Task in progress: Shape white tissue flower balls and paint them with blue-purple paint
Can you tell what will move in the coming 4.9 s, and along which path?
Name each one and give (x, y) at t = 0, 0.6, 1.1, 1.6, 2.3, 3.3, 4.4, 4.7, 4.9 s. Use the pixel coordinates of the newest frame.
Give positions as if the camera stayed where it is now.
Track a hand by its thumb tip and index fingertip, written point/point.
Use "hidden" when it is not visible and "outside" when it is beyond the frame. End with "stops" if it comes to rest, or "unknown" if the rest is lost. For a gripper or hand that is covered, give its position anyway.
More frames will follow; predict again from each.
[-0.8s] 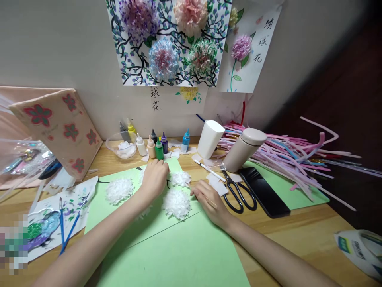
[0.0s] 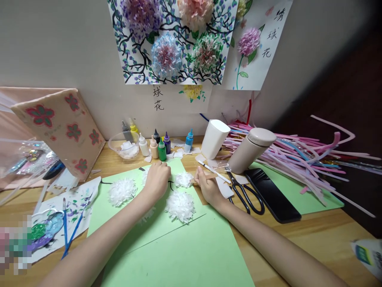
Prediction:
wooden craft stick: (207, 178) (209, 184) (204, 183) (208, 182) (207, 179) (210, 182) (210, 182) (208, 182) (212, 186)
right hand: (199, 168)/(200, 183) (200, 173)/(201, 189) (195, 172)/(196, 186) (200, 172)/(201, 189) (198, 169)/(199, 185) (201, 171)/(202, 190) (198, 173)/(198, 188) (199, 174)/(197, 188) (202, 175)/(199, 190)

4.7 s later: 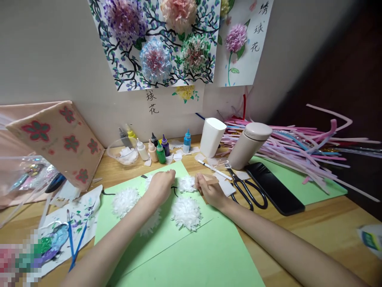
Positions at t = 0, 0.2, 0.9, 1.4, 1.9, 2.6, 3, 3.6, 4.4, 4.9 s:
wooden craft stick: (208, 183) (213, 186) (219, 184) (220, 180) (216, 178) (218, 180) (208, 183) (210, 187) stops
small white tissue piece: hidden hidden hidden hidden hidden (180, 154) (190, 171) (193, 175) stops
left hand: (168, 181)/(171, 182) (166, 182)/(172, 181) (167, 181)/(172, 181) (164, 179)/(171, 179) (164, 172)/(173, 171) (174, 163)/(181, 160) (188, 173)/(188, 175) (192, 176)/(191, 177) (192, 176)/(192, 176) (191, 173)/(193, 175)
right hand: (199, 175)/(198, 189) (202, 176)/(200, 191) (209, 172)/(205, 189) (210, 169)/(205, 187) (209, 169)/(204, 185) (205, 168)/(201, 174) (194, 174)/(190, 172) (195, 175)/(192, 182) stops

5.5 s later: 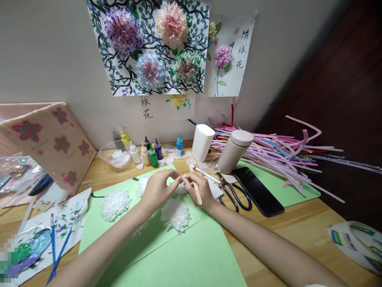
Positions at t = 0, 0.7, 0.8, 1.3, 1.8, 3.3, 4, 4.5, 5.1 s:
wooden craft stick: (196, 190) (195, 179) (194, 180) (198, 185) (204, 197) (202, 200) (200, 201) (199, 200) (195, 191)
small white tissue piece: (181, 179) (168, 164) (168, 165) (179, 178) (184, 188) (183, 194) (180, 195) (182, 194) (178, 190)
left hand: (181, 178)/(181, 181) (165, 164)/(166, 166) (167, 165)/(167, 167) (176, 179)/(177, 180) (183, 188)/(182, 190) (180, 192)/(181, 194) (177, 189)/(177, 193) (161, 182)/(163, 184) (161, 181)/(162, 188)
right hand: (184, 180)/(182, 183) (189, 171)/(187, 162) (188, 172)/(186, 162) (184, 177)/(182, 173) (191, 190)/(190, 188) (192, 192)/(190, 200) (189, 197)/(190, 205) (186, 192)/(191, 202) (184, 182)/(187, 196)

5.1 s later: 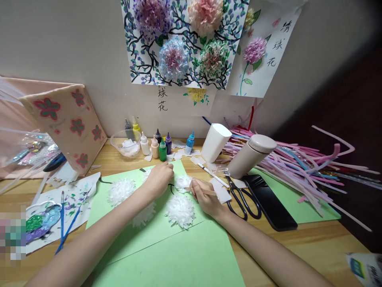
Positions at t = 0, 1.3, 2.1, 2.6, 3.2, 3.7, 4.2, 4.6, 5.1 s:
wooden craft stick: (205, 191) (207, 192) (214, 193) (202, 170) (198, 165) (212, 183) (210, 190) stops
small white tissue piece: hidden hidden hidden (196, 160) (193, 159) (194, 180) (191, 183) (181, 174) (177, 165)
left hand: (168, 176)/(168, 183) (170, 176)/(169, 183) (169, 176)/(168, 184) (169, 177)/(171, 177) (169, 175)/(171, 178) (162, 172)/(169, 170) (190, 185)/(186, 187) (179, 169)/(175, 171) (174, 164)/(170, 165)
right hand: (193, 181)/(195, 195) (196, 181)/(197, 196) (202, 178)/(201, 192) (196, 169)/(193, 171) (196, 163)/(194, 165) (200, 179)/(207, 184) (195, 187)/(203, 190) (202, 183)/(205, 190) (205, 182)/(200, 193)

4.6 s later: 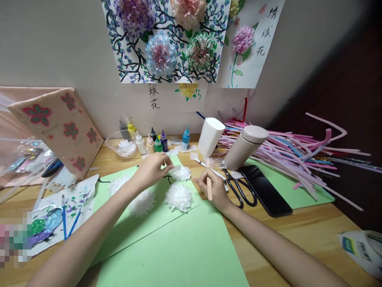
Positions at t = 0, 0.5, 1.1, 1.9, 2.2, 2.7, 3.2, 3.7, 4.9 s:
wooden craft stick: (209, 184) (207, 185) (204, 183) (202, 186) (201, 184) (197, 180) (197, 175) (206, 168) (199, 168)
small white tissue piece: (175, 170) (171, 161) (183, 180) (180, 180) (179, 180) (183, 179) (182, 178) hidden hidden
left hand: (174, 166)/(170, 168) (169, 161)/(166, 163) (182, 178)/(179, 180) (179, 177)/(177, 178) (178, 174)/(176, 175) (162, 172)/(164, 177) (162, 173)/(165, 177) (162, 173)/(164, 177) (168, 163)/(170, 160)
right hand: (197, 178)/(201, 183) (200, 176)/(196, 187) (193, 177)/(192, 181) (195, 177)/(193, 184) (194, 177)/(192, 184) (188, 174)/(189, 183) (191, 165)/(189, 176) (196, 159)/(190, 164) (194, 160)/(187, 165)

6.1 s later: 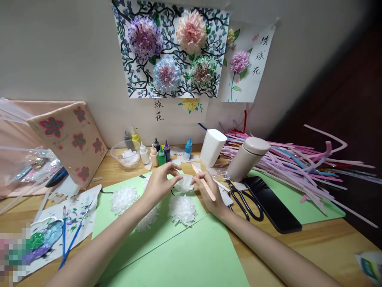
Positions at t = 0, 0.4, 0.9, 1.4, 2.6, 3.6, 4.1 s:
wooden craft stick: (205, 184) (212, 195) (207, 196) (217, 198) (199, 196) (210, 200) (210, 193)
small white tissue piece: (186, 182) (181, 173) (188, 187) (187, 188) (188, 192) hidden hidden
left hand: (182, 175)/(181, 170) (178, 171)/(178, 166) (186, 187)/(185, 182) (182, 189)/(185, 183) (169, 180)/(173, 178) (164, 190)/(175, 185) (154, 176)/(153, 179)
right hand: (198, 181)/(197, 183) (207, 188)/(203, 200) (199, 188)/(195, 195) (213, 186)/(206, 199) (195, 192)/(195, 202) (205, 190)/(200, 203) (208, 184)/(203, 197)

